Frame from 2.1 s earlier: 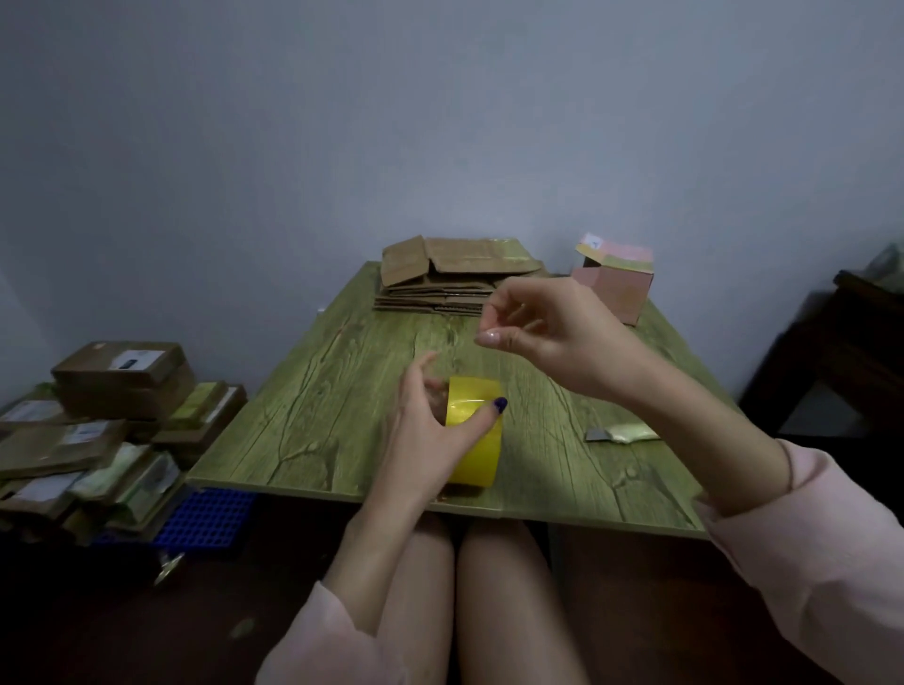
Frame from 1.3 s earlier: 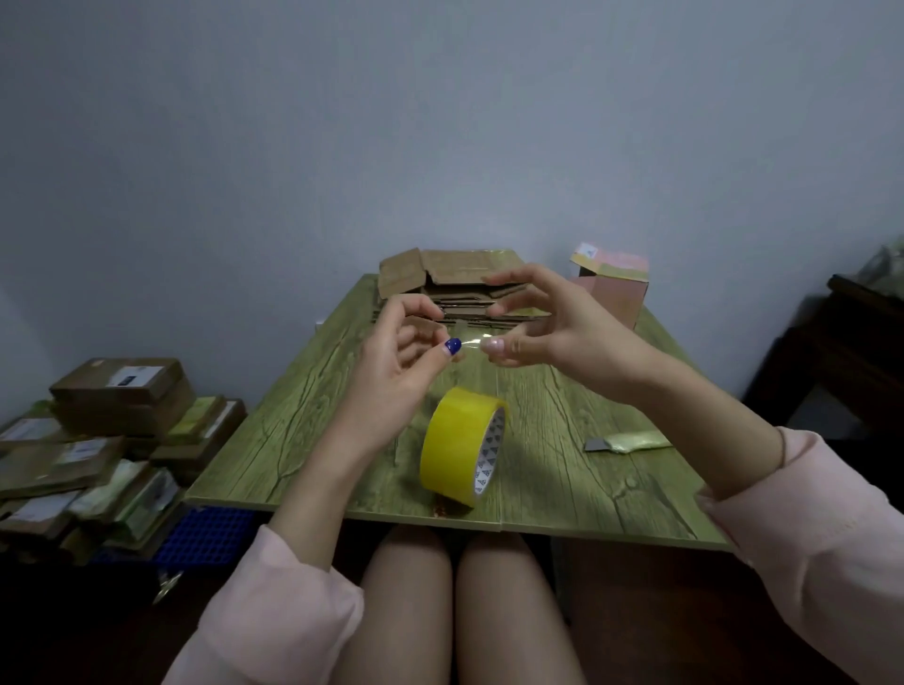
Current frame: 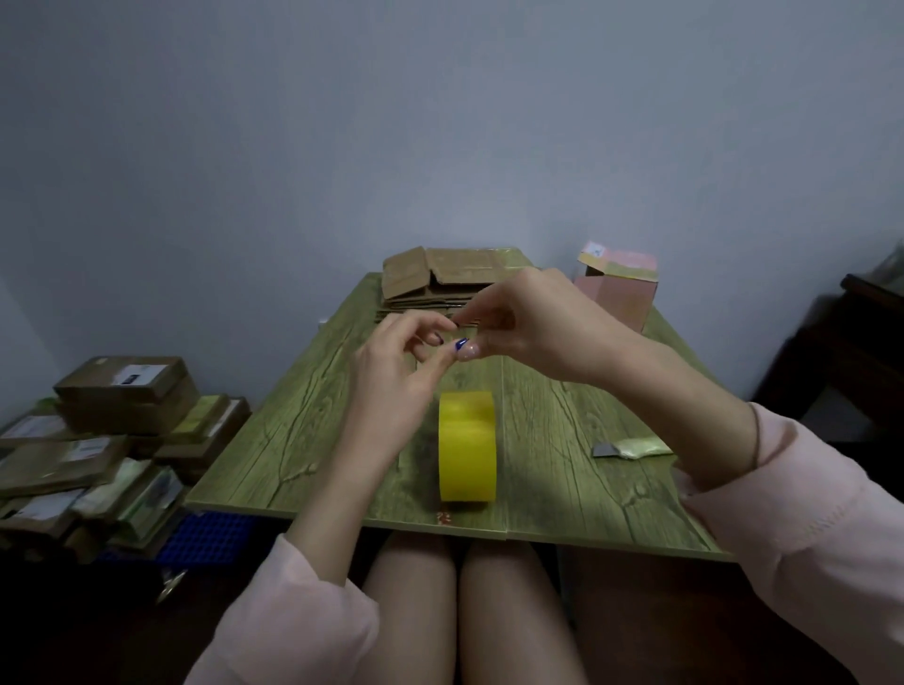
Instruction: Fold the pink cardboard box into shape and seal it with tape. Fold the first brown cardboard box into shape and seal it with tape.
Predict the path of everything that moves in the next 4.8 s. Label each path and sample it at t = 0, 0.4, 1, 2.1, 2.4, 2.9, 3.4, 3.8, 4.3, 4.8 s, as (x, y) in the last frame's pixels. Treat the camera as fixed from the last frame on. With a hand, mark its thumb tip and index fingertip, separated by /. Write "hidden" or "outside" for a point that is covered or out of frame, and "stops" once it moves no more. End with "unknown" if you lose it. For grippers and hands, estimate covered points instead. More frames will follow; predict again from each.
yellow tape roll: (468, 446) (443, 413) (280, 413) (273, 409) stops
brown cardboard box with shipping label: (455, 268) (455, 268) (455, 268) (465, 266) (459, 276) (472, 248) (505, 406) (499, 424) (503, 429) (533, 409)
pale yellow utility knife: (633, 448) (633, 448) (633, 448) (633, 448) (633, 448) (633, 448) (654, 435) (671, 425) (686, 424) (686, 424)
left hand: (464, 342)/(455, 326) (468, 425)/(444, 405) (313, 439)/(307, 396) (424, 267)/(393, 272) (436, 269)/(393, 283) (438, 245)/(364, 228) (461, 411)/(379, 378) (457, 429)/(378, 394) (459, 419)/(392, 397) (457, 377)/(426, 395)
right hand: (448, 349)/(448, 323) (432, 326)/(439, 332) (406, 358)/(413, 362) (525, 246)/(531, 254) (514, 256)/(527, 269) (539, 236)/(553, 246) (594, 397)/(616, 418) (681, 436)/(669, 417) (600, 425)/(606, 408) (616, 398)/(629, 368)

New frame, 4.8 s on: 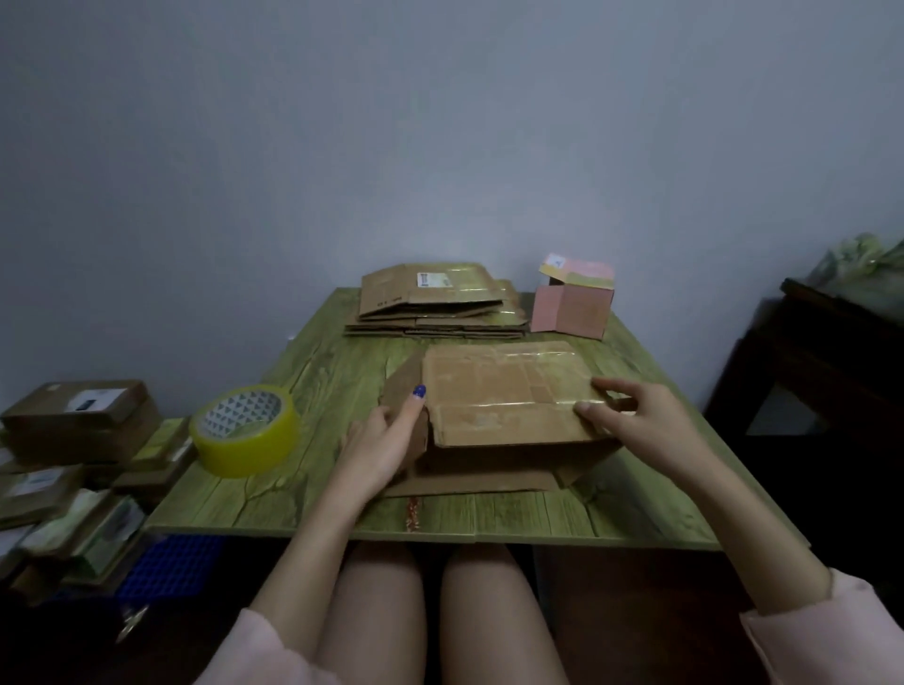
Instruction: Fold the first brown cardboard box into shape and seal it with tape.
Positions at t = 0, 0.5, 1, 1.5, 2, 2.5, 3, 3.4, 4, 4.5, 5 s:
brown cardboard box with shipping label: (497, 414) (485, 406) (435, 407) (451, 404) (464, 403) (476, 404) (488, 406) (482, 353) (498, 362) (461, 347) (469, 347)
left hand: (423, 386)/(394, 406) (421, 360)/(433, 392) (358, 372)/(370, 386) (390, 355)/(400, 373) (384, 347)/(408, 364) (392, 343)/(421, 361) (390, 352)/(414, 368) (357, 311)/(396, 359) (384, 289)/(401, 333) (352, 280)/(396, 317) (379, 411)/(385, 343)
right hand: (574, 400)/(586, 371) (565, 384)/(568, 356) (488, 359)/(504, 373) (510, 341)/(491, 373) (528, 348)/(510, 369) (547, 346)/(524, 371) (565, 335)/(553, 356) (595, 288)/(538, 322) (584, 280)/(556, 320) (583, 318)/(552, 303) (584, 315)/(558, 318)

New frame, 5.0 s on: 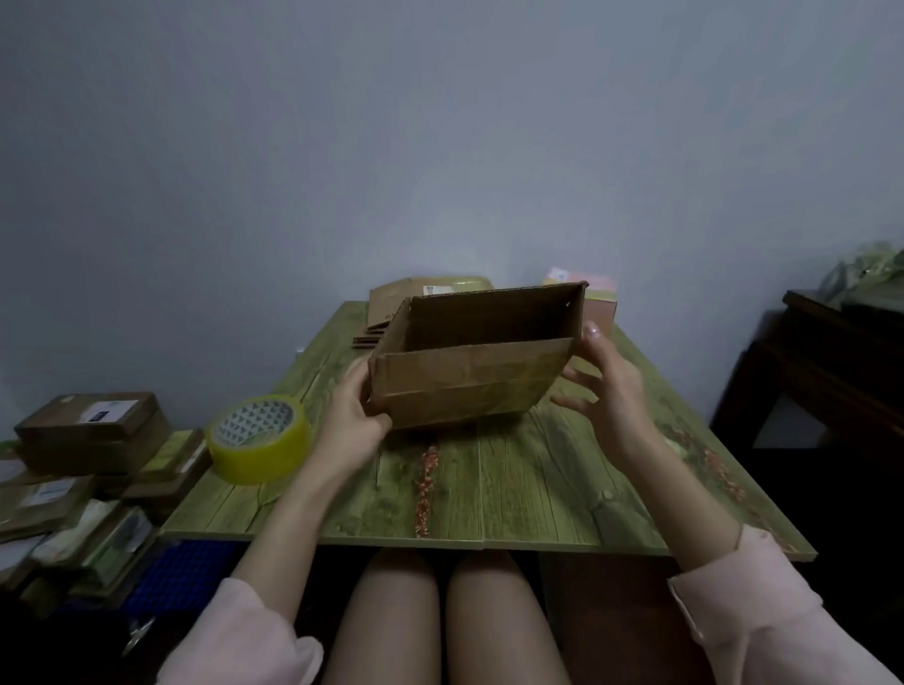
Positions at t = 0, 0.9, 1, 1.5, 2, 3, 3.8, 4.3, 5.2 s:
brown cardboard box with shipping label: (476, 356) (475, 401) (473, 401) (498, 411) (465, 407) (463, 398) (462, 396) stops
left hand: (388, 420)/(394, 354) (447, 459)/(413, 405) (427, 452)/(402, 405) (409, 465)/(382, 401) (417, 469)/(394, 437) (389, 424)/(398, 367) (404, 413)/(396, 375) (408, 419)/(393, 364) (387, 409)/(370, 380)
right hand: (587, 325)/(561, 328) (544, 451)/(555, 383) (540, 461)/(555, 392) (541, 458)/(594, 385) (505, 476)/(547, 389) (530, 436)/(527, 378) (519, 414)/(527, 380) (511, 422)/(530, 377) (505, 431)/(538, 375)

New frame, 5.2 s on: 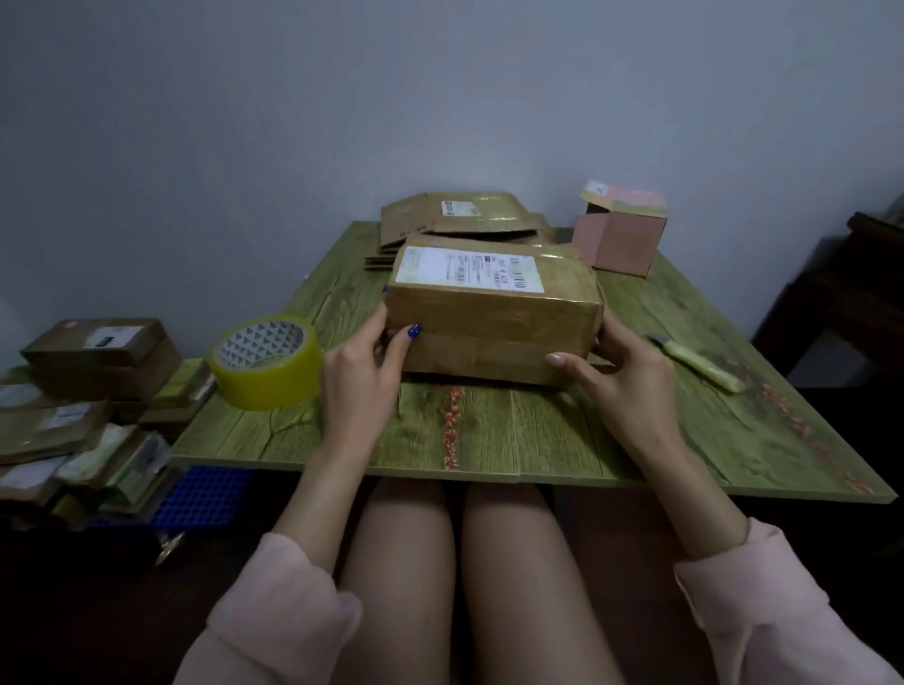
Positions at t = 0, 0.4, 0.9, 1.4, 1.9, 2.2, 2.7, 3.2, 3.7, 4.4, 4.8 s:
yellow tape roll: (266, 362) (266, 362) (266, 362) (266, 362) (266, 362) (266, 362) (266, 362) (273, 355) (345, 336) (447, 339) (498, 344)
brown cardboard box with shipping label: (490, 311) (508, 266) (501, 295) (497, 292) (495, 295) (477, 288) (484, 292) (484, 284) stops
left hand: (411, 329)/(389, 297) (412, 224)/(388, 188) (413, 246)/(395, 222) (417, 217)/(424, 215) (453, 279)/(445, 231) (509, 281)/(447, 238) (433, 296)/(413, 244) (292, 383)/(282, 350) (370, 410)/(356, 372) (476, 280)/(485, 317) (567, 343)/(527, 328)
right hand: (547, 356)/(584, 294) (611, 239)/(585, 250) (585, 247)/(598, 231) (585, 212)/(597, 270) (574, 209)/(577, 216) (517, 219)/(544, 222) (485, 214)/(507, 189) (389, 304)/(375, 315) (334, 287)/(346, 261) (452, 93)/(465, 99) (487, 110)/(496, 132)

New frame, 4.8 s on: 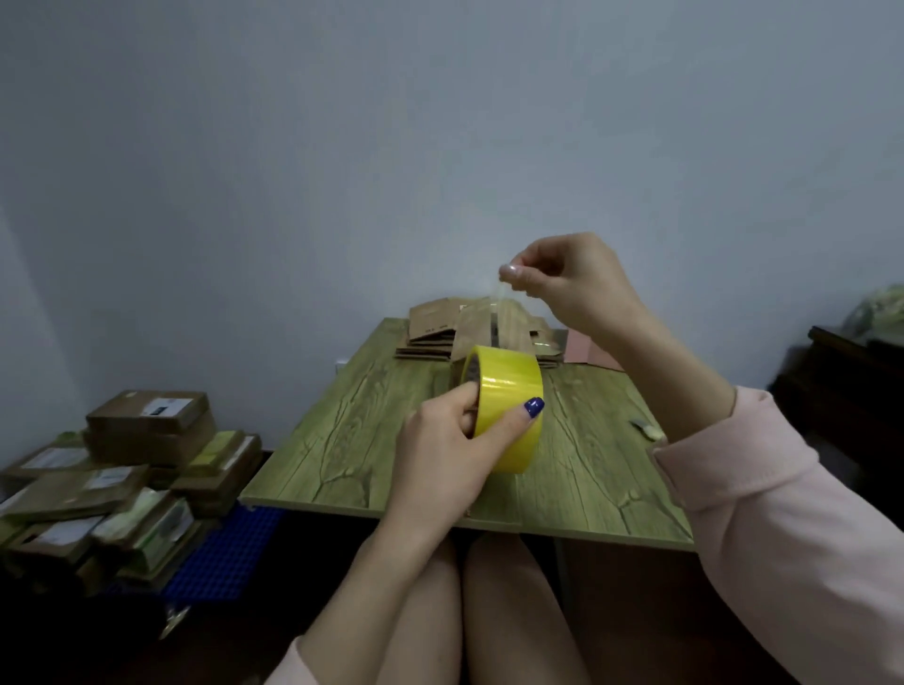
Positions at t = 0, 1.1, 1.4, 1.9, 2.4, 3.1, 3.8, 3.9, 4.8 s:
yellow tape roll: (503, 408) (519, 497) (524, 459) (507, 420) (517, 414) (514, 415) (508, 425) (512, 425) (502, 425)
brown cardboard box with shipping label: (494, 336) (494, 336) (494, 336) (494, 336) (503, 338) (508, 340) (506, 322) (501, 319) (497, 301)
left hand: (541, 403)/(522, 398) (528, 468)/(532, 467) (528, 450)/(535, 450) (442, 314)/(461, 295) (492, 353)/(504, 349) (497, 358)/(506, 354) (470, 331)/(500, 355) (465, 328)/(497, 355) (483, 327)/(506, 343)
right hand: (498, 268)/(503, 279) (549, 198)/(550, 209) (524, 173)/(530, 189) (520, 181)/(531, 192) (534, 189)/(540, 201) (519, 189)/(528, 200) (505, 187)/(511, 198) (506, 185)/(511, 196) (508, 197)/(513, 209)

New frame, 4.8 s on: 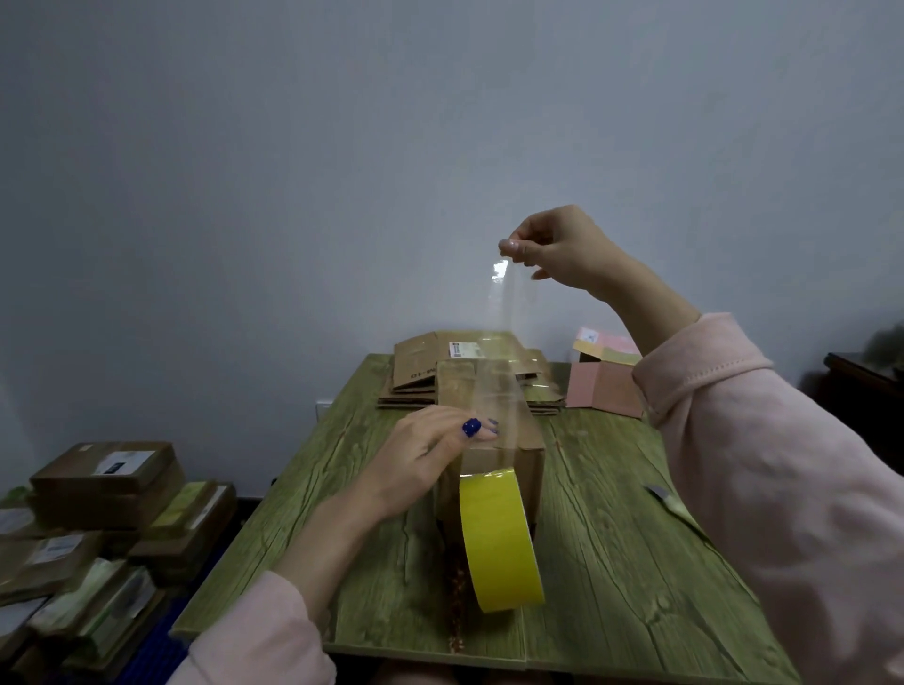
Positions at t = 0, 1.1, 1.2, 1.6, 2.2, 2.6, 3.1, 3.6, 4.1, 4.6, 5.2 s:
yellow tape roll: (501, 540) (510, 541) (512, 540) (513, 525) (516, 526) (521, 531) stops
left hand: (474, 414)/(503, 426) (471, 501)/(508, 432) (482, 490)/(508, 430) (483, 467)/(509, 429) (492, 469)/(507, 432) (496, 465)/(506, 432) (497, 467)/(506, 433) (506, 468)/(489, 438) (503, 473)/(465, 436) stops
right hand: (499, 242)/(506, 255) (506, 246)/(513, 258) (505, 245)/(512, 258) (501, 233)/(508, 245) (488, 246)/(496, 256) (475, 290)/(481, 298) (472, 333)/(476, 339) (466, 340)/(473, 347) (464, 348)/(472, 352) stops

